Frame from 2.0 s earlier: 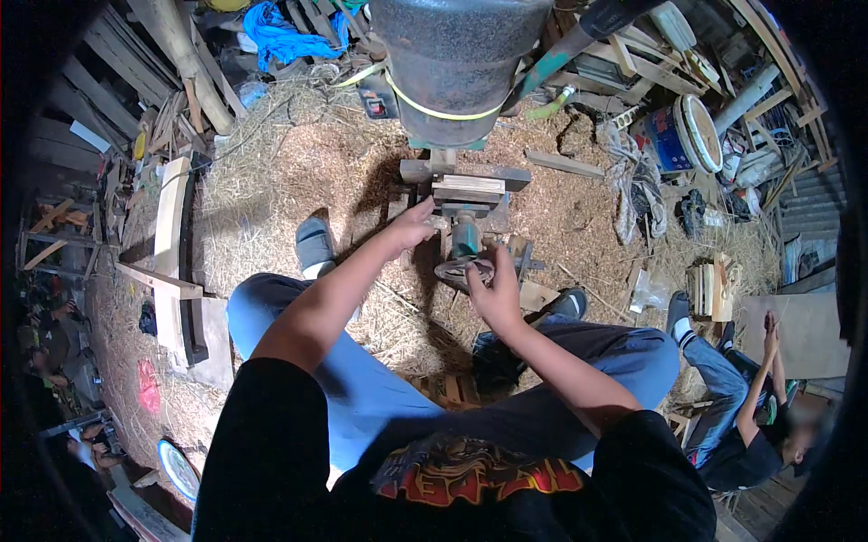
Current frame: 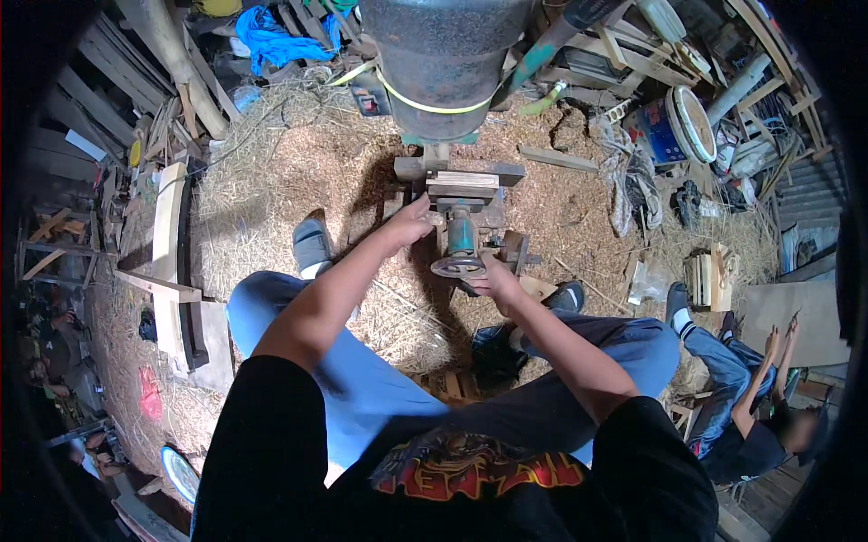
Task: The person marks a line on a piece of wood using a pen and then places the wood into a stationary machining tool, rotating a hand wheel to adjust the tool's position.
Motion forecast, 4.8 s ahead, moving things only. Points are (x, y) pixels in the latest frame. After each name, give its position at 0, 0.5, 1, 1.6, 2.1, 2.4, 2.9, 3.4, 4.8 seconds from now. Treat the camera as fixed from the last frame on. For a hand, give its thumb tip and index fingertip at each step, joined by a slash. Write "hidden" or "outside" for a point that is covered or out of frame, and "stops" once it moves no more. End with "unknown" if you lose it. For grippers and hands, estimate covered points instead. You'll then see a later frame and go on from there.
left hand: (430, 229)/(425, 192) (428, 238)/(425, 194) (427, 236)/(421, 192) (435, 235)/(425, 189) (438, 230)/(422, 189) (437, 230)/(424, 190) (431, 228)/(420, 189) (432, 240)/(424, 199) (447, 272)/(433, 268)
right hand: (479, 252)/(470, 267) (485, 248)/(479, 259) (479, 250)/(481, 254) (472, 252)/(476, 256) (468, 253)/(478, 251) (465, 263)/(478, 248) (455, 269)/(474, 246) (459, 268)/(478, 249) (475, 274)/(483, 268)

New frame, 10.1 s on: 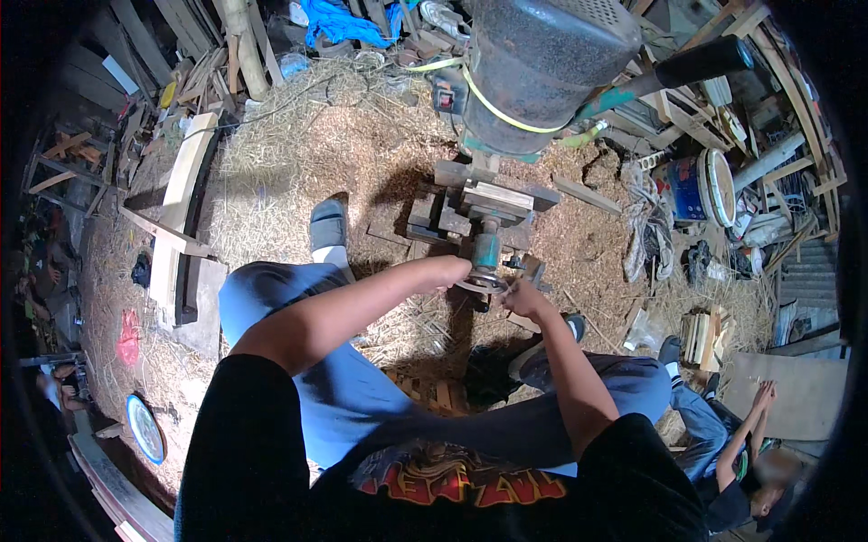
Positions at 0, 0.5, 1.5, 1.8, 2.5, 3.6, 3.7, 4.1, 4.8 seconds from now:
metal hand wheel: (481, 283) (481, 285) (483, 286) (485, 287) (483, 280) (482, 275) (483, 275) (487, 277) (485, 262)
left hand: (469, 271)/(465, 286) (457, 244)/(465, 261) (456, 240)/(451, 252) (454, 241)/(445, 250) (454, 230)/(451, 241) (453, 264)/(458, 260) (458, 263)/(458, 261) (457, 240)/(448, 242) (456, 231)/(452, 229)
right hand: (497, 296)/(500, 290) (499, 260)/(480, 279) (497, 241)/(470, 270) (508, 245)/(472, 263) (499, 250)/(473, 257) (523, 255)/(501, 253) (529, 256)/(504, 256) (522, 254)/(496, 266) (512, 244)/(496, 254)

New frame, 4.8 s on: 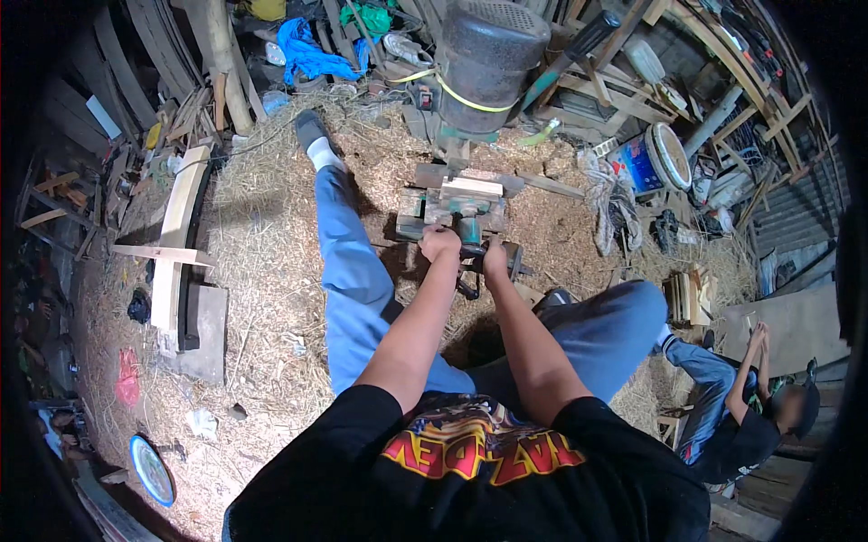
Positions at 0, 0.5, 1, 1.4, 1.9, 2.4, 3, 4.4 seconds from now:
left hand: (440, 227)/(436, 227) (442, 228)/(442, 231) (444, 228)/(444, 225) (447, 239)/(444, 240) (446, 243)/(446, 243) (446, 241)/(444, 237) (456, 224)/(446, 226) (441, 227)/(438, 224)

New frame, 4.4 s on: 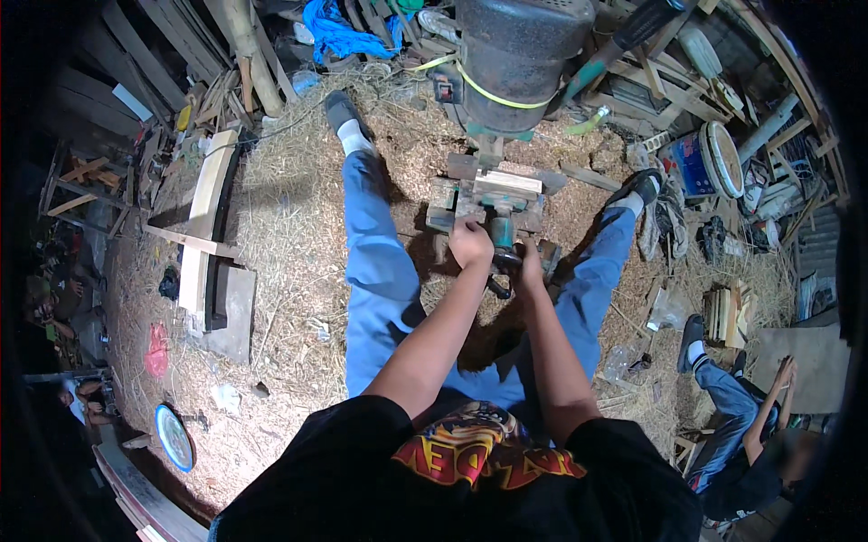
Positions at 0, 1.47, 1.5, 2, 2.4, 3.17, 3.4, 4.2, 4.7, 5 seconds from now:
thin wooden stick: hidden hidden hidden hidden hidden (509, 268) (510, 265) (540, 256) (551, 212) (524, 199)
right hand: (529, 235)/(519, 253) (534, 236)/(515, 249) (536, 236)/(516, 250) (523, 240)/(508, 257) (527, 239)/(516, 245) (499, 290)/(507, 290) (488, 287)/(495, 281) (522, 266)/(522, 269) (552, 242)/(557, 230) (532, 224)/(534, 206)

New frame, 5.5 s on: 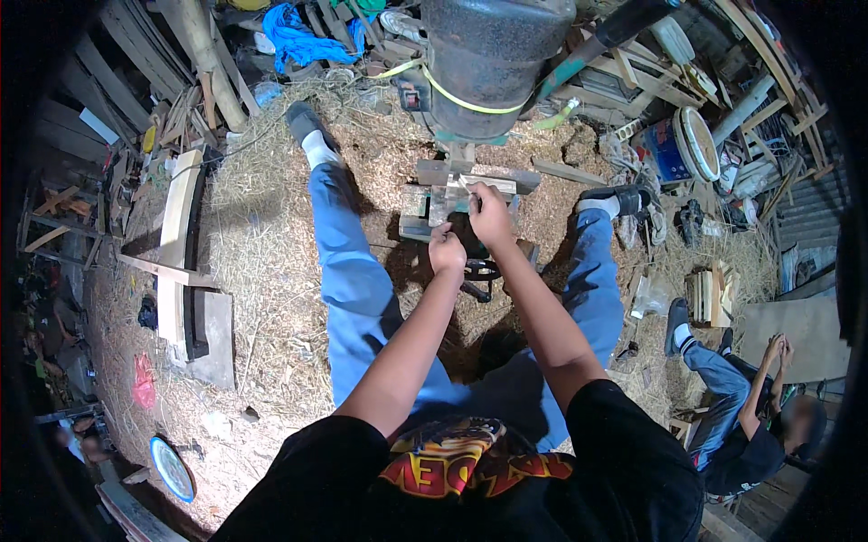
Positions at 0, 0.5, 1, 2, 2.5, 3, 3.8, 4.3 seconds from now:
thin wooden stick: (465, 187) (549, 193) (473, 187) (471, 197) (519, 197) (523, 198) (529, 199) (450, 194)
left hand: (451, 234)/(451, 225) (452, 233)/(453, 225) (448, 231)/(448, 223) (447, 232)/(449, 228) (446, 231)/(447, 227) (452, 225)/(450, 225) (440, 232)/(441, 232) (402, 242)/(420, 241)
right hand: (473, 198)/(472, 187) (543, 206)/(546, 198) (480, 197)/(479, 187) (489, 220)/(490, 213) (524, 228)/(526, 219) (562, 225)/(562, 222) (527, 222)/(529, 211) (470, 223)/(463, 204)

